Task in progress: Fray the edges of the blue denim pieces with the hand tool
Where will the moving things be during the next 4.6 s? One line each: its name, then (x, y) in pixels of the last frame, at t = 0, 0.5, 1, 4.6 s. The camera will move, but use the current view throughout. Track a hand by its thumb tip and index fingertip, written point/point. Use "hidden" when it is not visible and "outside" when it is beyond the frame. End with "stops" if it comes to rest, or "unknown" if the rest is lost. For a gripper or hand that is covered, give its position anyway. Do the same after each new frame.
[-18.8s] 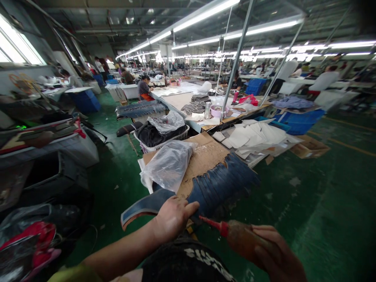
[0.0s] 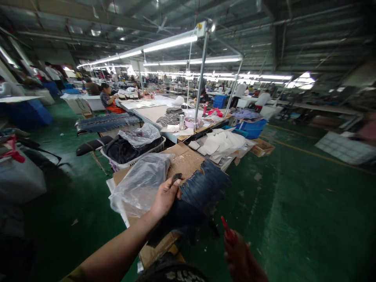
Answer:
squeeze bottle with red nozzle: (234, 249) (240, 248) (205, 245) (227, 253)
curved blue denim piece: (182, 215) (195, 219) (192, 224) (170, 231)
left hand: (182, 180)/(184, 181) (184, 184)/(187, 185) (197, 230)/(199, 217) (176, 226)/(187, 221)
right hand: (246, 245)/(231, 235) (243, 240)/(235, 229) (220, 240)/(206, 226) (237, 256)/(233, 243)

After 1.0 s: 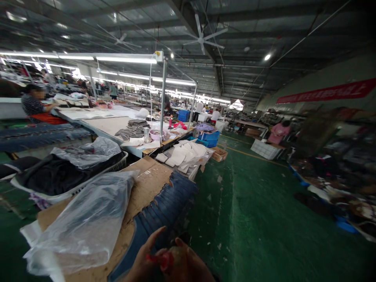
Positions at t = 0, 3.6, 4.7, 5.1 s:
squeeze bottle with red nozzle: (175, 265) (196, 264) (205, 274) outside
curved blue denim piece: (162, 247) (133, 266) (135, 281) outside
left hand: (167, 251)/(169, 235) (141, 256)/(154, 244) (143, 269)/(154, 257) outside/(158, 268)
right hand: (188, 252)/(175, 243) (205, 262)/(201, 250) (212, 271)/(208, 259) outside/(209, 273)

